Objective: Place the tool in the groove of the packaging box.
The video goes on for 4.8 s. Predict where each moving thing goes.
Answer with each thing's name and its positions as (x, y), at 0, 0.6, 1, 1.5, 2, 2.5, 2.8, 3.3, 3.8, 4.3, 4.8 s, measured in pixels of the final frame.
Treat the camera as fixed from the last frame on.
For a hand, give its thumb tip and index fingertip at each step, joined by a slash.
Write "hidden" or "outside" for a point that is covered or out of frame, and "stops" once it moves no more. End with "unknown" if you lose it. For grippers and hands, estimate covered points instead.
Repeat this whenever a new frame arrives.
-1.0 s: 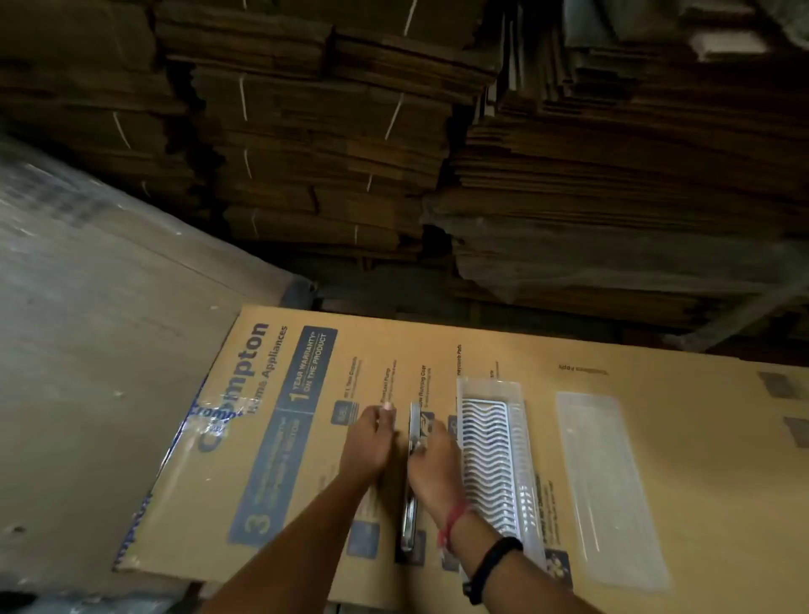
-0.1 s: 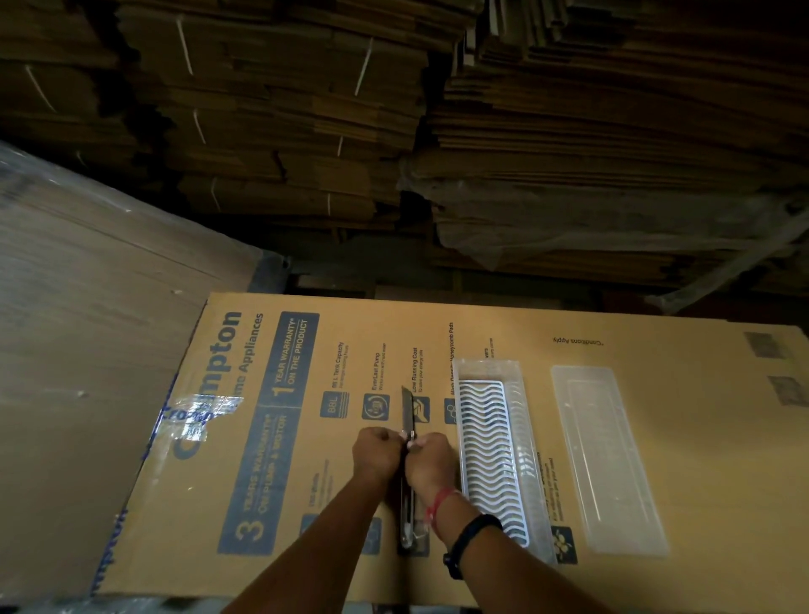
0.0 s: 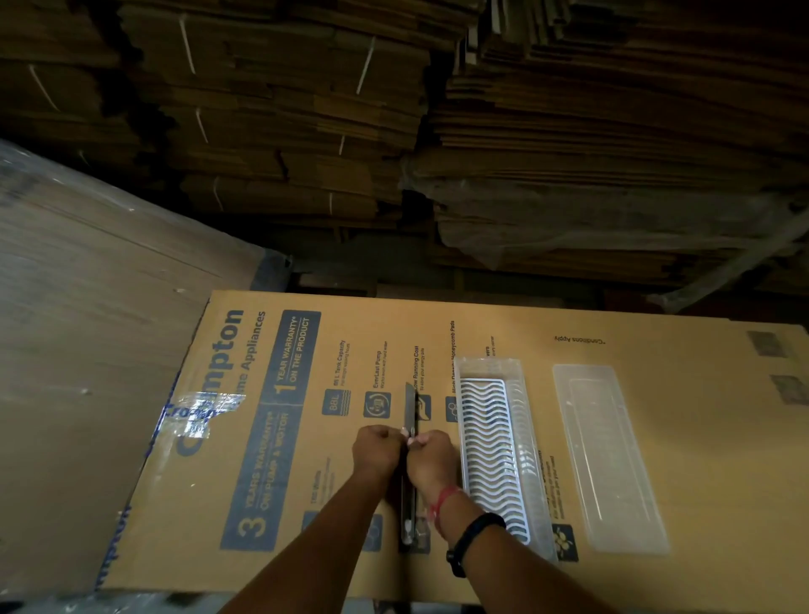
metal utility knife: (410, 465) (423, 425) (440, 430) (473, 440) (494, 456) (495, 454) (496, 449) (502, 438) (501, 440) (496, 436) (491, 426)
left hand: (405, 436)/(410, 448) (428, 386)/(428, 400) (449, 392)/(451, 402) (482, 387)/(481, 399) (504, 429)/(506, 426) (507, 430)/(505, 423) (508, 428)/(516, 405) (514, 417)/(525, 429) (516, 437)/(514, 427) (490, 417)/(491, 399) (461, 428)/(462, 411)
right hand: (411, 441)/(406, 452) (430, 400)/(426, 426) (455, 416)/(445, 423) (489, 474)/(486, 415) (515, 478)/(517, 433) (512, 456)/(510, 451) (512, 469)/(511, 465) (515, 472)/(512, 441) (511, 470)/(519, 445) (514, 451)/(504, 460) (504, 461)/(499, 456)

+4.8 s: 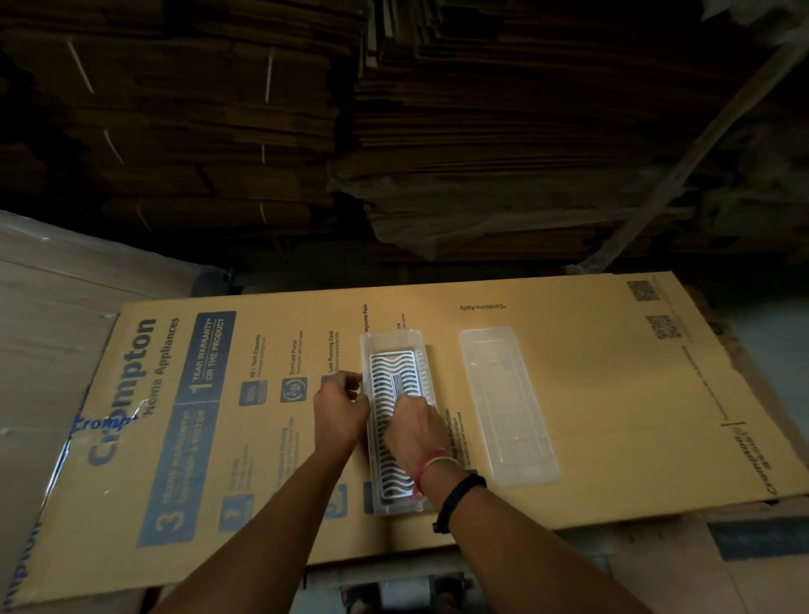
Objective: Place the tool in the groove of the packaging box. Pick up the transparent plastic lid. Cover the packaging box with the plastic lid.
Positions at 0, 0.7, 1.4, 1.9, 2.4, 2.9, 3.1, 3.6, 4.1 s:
metal utility knife: (399, 392) (400, 415) (400, 415) (400, 415) (400, 415) (400, 411) (402, 412) (403, 420) (403, 420)
transparent plastic lid: (507, 404) (506, 403) (438, 392) (401, 416) (403, 417) (401, 411) (404, 414) stops
left hand: (360, 395)/(361, 379) (355, 397)/(344, 390) (350, 388)/(372, 412) (367, 403)/(374, 416) (368, 409)/(369, 423) (363, 406)/(368, 421) (364, 409)/(373, 427) (360, 339)/(362, 359) (355, 332)/(365, 346)
right hand: (399, 418)/(397, 414) (468, 428)/(504, 385) (399, 423)/(440, 374) (365, 439)/(405, 391) (421, 428)/(440, 432) (424, 411)/(429, 435) (428, 346)/(424, 371) (423, 330)/(422, 350) (419, 329)/(419, 348)

